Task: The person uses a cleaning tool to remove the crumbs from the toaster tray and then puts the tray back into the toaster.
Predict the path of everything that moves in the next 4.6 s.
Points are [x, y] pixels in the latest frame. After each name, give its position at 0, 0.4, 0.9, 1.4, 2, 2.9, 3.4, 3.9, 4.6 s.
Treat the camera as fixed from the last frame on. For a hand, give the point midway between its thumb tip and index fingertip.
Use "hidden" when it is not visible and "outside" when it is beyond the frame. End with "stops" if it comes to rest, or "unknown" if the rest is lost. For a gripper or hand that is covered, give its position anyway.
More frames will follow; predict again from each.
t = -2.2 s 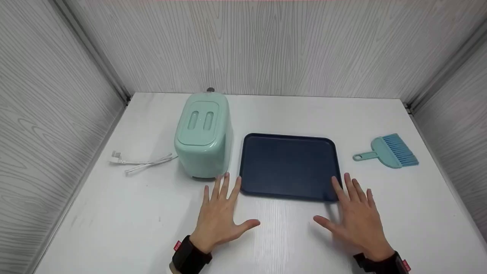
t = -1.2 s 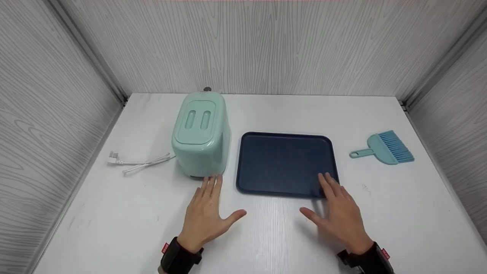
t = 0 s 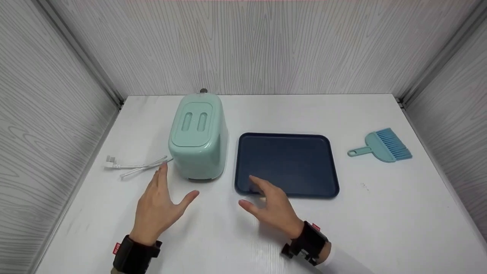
left hand: [178, 174] [177, 163] [189, 153] [194, 150] [196, 145] stops
right hand: [242, 185] [228, 182] [211, 185] [208, 181] [203, 176] [200, 178] stops

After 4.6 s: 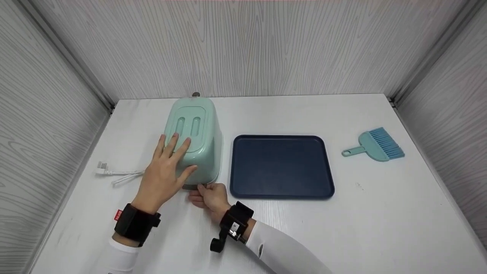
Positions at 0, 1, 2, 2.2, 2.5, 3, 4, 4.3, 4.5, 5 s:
metal crumb tray with gray handle: [193, 186] [192, 187] [192, 189] [192, 190] [193, 191] [193, 194] [193, 199] [193, 201] [193, 202] [193, 206]
right hand: [193, 184] [196, 185] [197, 188] [197, 189] [199, 190] [199, 195] [197, 206] [197, 210] [197, 212] [198, 219]

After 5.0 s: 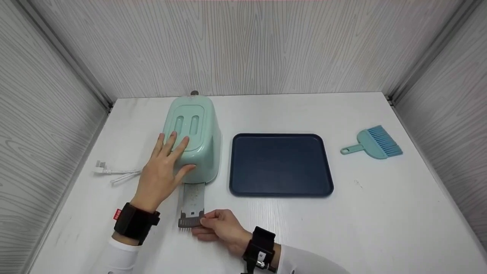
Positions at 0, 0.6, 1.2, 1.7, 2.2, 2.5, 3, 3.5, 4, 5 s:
metal crumb tray with gray handle: [193, 204] [194, 209] [196, 212] [200, 215] [210, 215] [218, 212] [233, 203] [247, 194] [256, 190] [268, 176]
right hand: [197, 217] [201, 226] [205, 231] [211, 235] [222, 235] [230, 233] [244, 225] [258, 216] [265, 213] [275, 198]

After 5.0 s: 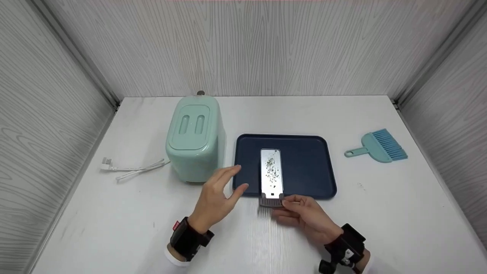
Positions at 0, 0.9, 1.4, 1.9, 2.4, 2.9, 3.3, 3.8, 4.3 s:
teal hand brush: [380, 147] [380, 147] [380, 147] [380, 147] [380, 147] [380, 147] [380, 147] [375, 140] [369, 136]
left hand: [240, 173] [263, 184] stops
right hand: [277, 199] [281, 192] [279, 193] [292, 181] [326, 154] [352, 139] [359, 142] [351, 144] [349, 148]

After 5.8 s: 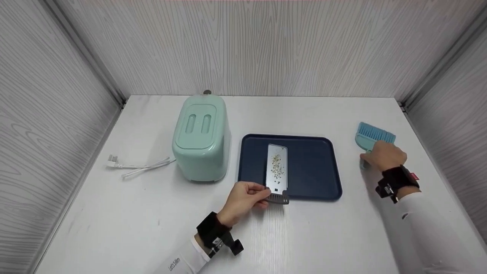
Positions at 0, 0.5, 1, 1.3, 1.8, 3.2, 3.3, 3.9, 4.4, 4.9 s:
metal crumb tray with gray handle: [277, 173] [278, 172] [276, 172] [276, 172] [276, 173] [272, 170] [273, 170] [270, 181] [270, 189] [270, 184]
teal hand brush: [374, 139] [372, 144] [374, 140] [373, 138] [374, 133] [323, 138] [318, 140] [291, 158] [286, 166] [289, 164]
left hand: [266, 188] [266, 188] [265, 187] [265, 186] [264, 186] [260, 181] stops
right hand: [364, 155] [377, 157] [376, 150] [378, 145] [384, 138] [339, 140] [333, 142] [309, 158] [303, 165] [305, 162]

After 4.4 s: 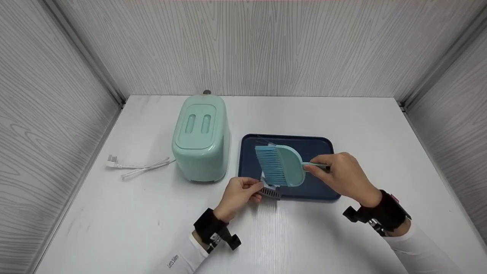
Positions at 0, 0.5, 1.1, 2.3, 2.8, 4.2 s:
metal crumb tray with gray handle: [269, 189] [270, 184] [270, 176] [271, 168] [270, 169] [265, 187]
teal hand brush: [286, 166] [289, 162] [294, 155] [306, 141] [301, 147] [284, 168]
right hand: [303, 165] [305, 161] [309, 157] [320, 144] [319, 152] [302, 170]

